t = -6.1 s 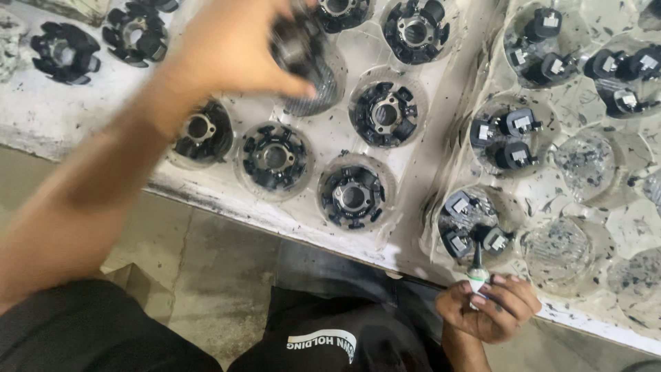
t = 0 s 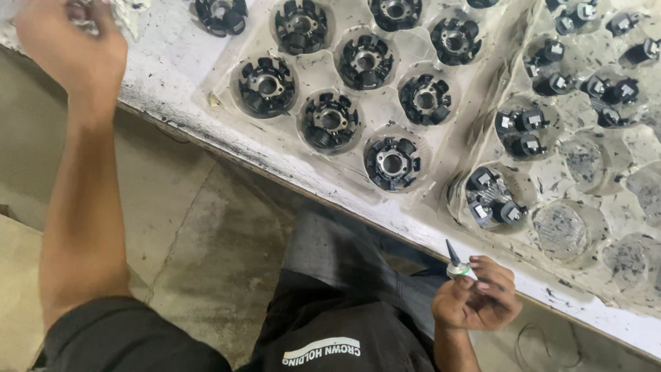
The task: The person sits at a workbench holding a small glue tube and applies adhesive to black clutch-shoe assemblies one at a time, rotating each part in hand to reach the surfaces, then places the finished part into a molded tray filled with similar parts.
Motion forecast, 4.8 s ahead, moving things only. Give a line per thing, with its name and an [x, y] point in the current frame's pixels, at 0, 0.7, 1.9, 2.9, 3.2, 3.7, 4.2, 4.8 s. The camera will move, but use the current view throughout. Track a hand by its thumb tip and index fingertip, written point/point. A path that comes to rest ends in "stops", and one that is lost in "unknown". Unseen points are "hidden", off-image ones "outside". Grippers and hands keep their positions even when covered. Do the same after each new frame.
small glue tube: [459, 268] [409, 256] [413, 221] [325, 233] [324, 235] [326, 238] [318, 232] [315, 243]
stained white rag: [116, 14] [255, 144] [223, 142] [308, 213] [304, 210] [305, 215] [299, 218] [299, 221]
left hand: [96, 2]/outside [292, 186]/[290, 193] [218, 153]/[211, 147] [301, 227]/[295, 200] [301, 223]/[300, 206] [306, 228]/[306, 209] [300, 226]/[298, 214] [303, 230]/[301, 217]
right hand: [471, 276]/[487, 288] [422, 262]/[440, 266] [435, 220]/[432, 213] [324, 238]/[326, 225] [321, 240]/[321, 228] [320, 243]/[321, 229] [321, 238]/[326, 236] [318, 252]/[318, 245]

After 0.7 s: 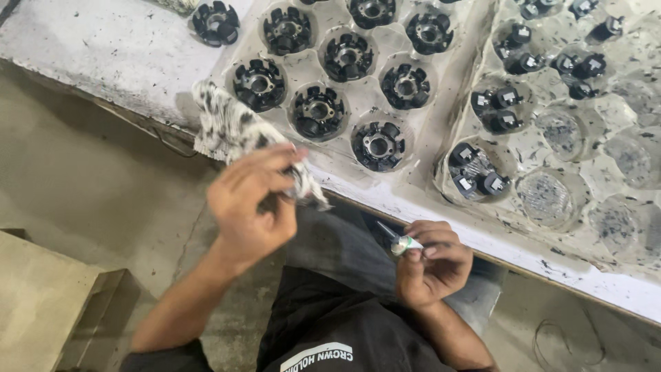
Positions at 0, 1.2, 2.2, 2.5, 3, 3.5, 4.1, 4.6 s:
small glue tube: [402, 243] [407, 214] [324, 232] [323, 235] [325, 237] [318, 233] [315, 244] [319, 250]
stained white rag: [248, 139] [221, 145] [306, 214] [302, 211] [304, 217] [297, 219] [298, 221] [298, 226]
left hand: [284, 178]/[282, 184] [216, 156]/[210, 150] [300, 227]/[293, 202] [300, 224]/[299, 208] [306, 229]/[305, 211] [300, 227]/[296, 215] [301, 229]/[299, 217] [301, 232]/[298, 219]
right hand: [415, 247]/[433, 251] [427, 210]/[425, 205] [323, 237]/[324, 224] [320, 239]/[320, 228] [319, 242]/[320, 229] [320, 239]/[326, 237] [318, 252]/[319, 246] [313, 262]/[311, 256]

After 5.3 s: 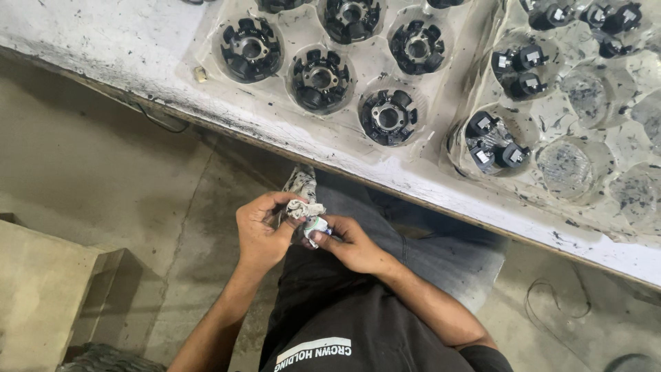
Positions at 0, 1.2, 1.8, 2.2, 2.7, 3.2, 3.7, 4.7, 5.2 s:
small glue tube: [316, 227] [324, 227] [334, 224] [328, 227] [332, 229] [336, 226] [343, 222] [345, 219] [361, 208]
stained white rag: [303, 204] [306, 197] [315, 200] [311, 200] [316, 200] [318, 205] [320, 203] [315, 199] [285, 202]
left hand: [301, 213]/[300, 199] [311, 208]/[309, 197] [321, 211]/[319, 200] [313, 206]/[308, 191] [318, 206]/[313, 193] [315, 211]/[317, 203] [314, 221]/[332, 211] [320, 211]/[317, 202] [274, 190]/[264, 177]
right hand: [311, 235]/[304, 237] [326, 236]/[318, 227] [330, 232]/[327, 219] [337, 233]/[341, 232] [348, 233]/[341, 229] [347, 231]/[351, 208] [352, 210]/[346, 205] [352, 220]/[358, 218] [363, 209]/[373, 203]

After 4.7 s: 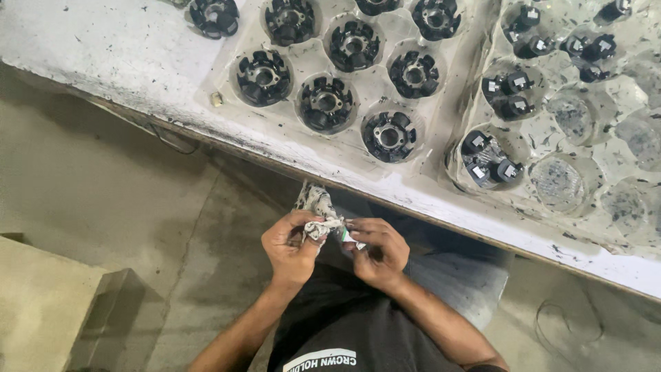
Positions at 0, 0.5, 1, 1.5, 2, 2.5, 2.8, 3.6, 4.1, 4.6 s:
small glue tube: [346, 236] [361, 225] [368, 220] [382, 224] [406, 231] [477, 253] [457, 250] [440, 271] [442, 275] [462, 276]
stained white rag: [317, 215] [288, 218] [222, 145] [140, 53] stops
black round clutch assembly: [389, 136] [389, 136] [389, 136] [389, 136] [389, 136] [395, 187] [387, 187] [413, 214] [411, 212] [401, 219]
left hand: [322, 228]/[319, 220] [278, 208]/[269, 195] unknown
right hand: [353, 237]/[359, 235] [364, 226]/[373, 221] [372, 222]/[380, 215] [385, 225]/[393, 219] [413, 233]/[419, 227] [477, 261]/[496, 252] [462, 256]/[481, 258] [440, 275]/[459, 280] [444, 277]/[462, 283] [456, 277]/[488, 284]

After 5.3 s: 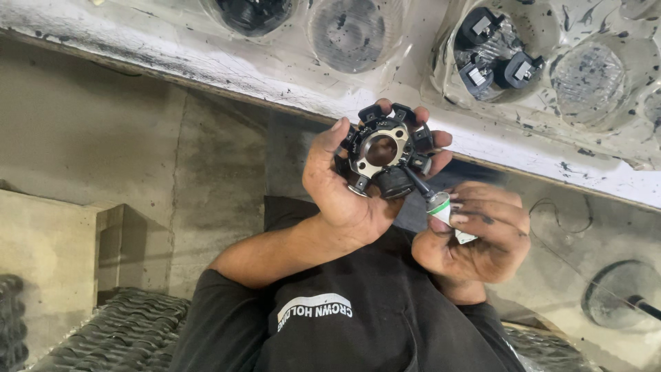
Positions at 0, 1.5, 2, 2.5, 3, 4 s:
small glue tube: [440, 207] [466, 161] [486, 170] [461, 212] [447, 204] [454, 208]
black round clutch assembly: [382, 151] [355, 16] stops
black round clutch assembly: hidden outside [369, 67] [407, 140] [409, 149] [390, 140]
left hand: [337, 121]/[389, 115] outside [348, 118]/[352, 8] [384, 161]/[431, 117] [396, 168]/[441, 126] [347, 119]/[390, 99]
right hand: [439, 209]/[471, 216] [466, 181]/[501, 165] [497, 176]/[511, 166] [463, 223]/[497, 224] [447, 206]/[474, 215] [450, 211]/[484, 219]

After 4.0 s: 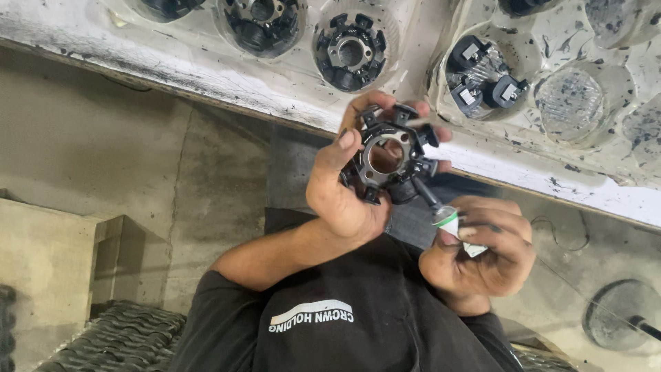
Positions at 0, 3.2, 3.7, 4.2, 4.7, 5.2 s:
small glue tube: [447, 220] [480, 202] [453, 195] [443, 215] [446, 228] [438, 229]
black round clutch assembly: [386, 155] outside outside outside outside hidden
black round clutch assembly: hidden hidden outside [397, 145] [412, 169] [409, 166]
right hand: [444, 222]/[476, 231] [471, 203]/[505, 213] [443, 192]/[462, 187] [437, 212]/[450, 198] [431, 213]/[444, 202] [430, 222]/[441, 213]

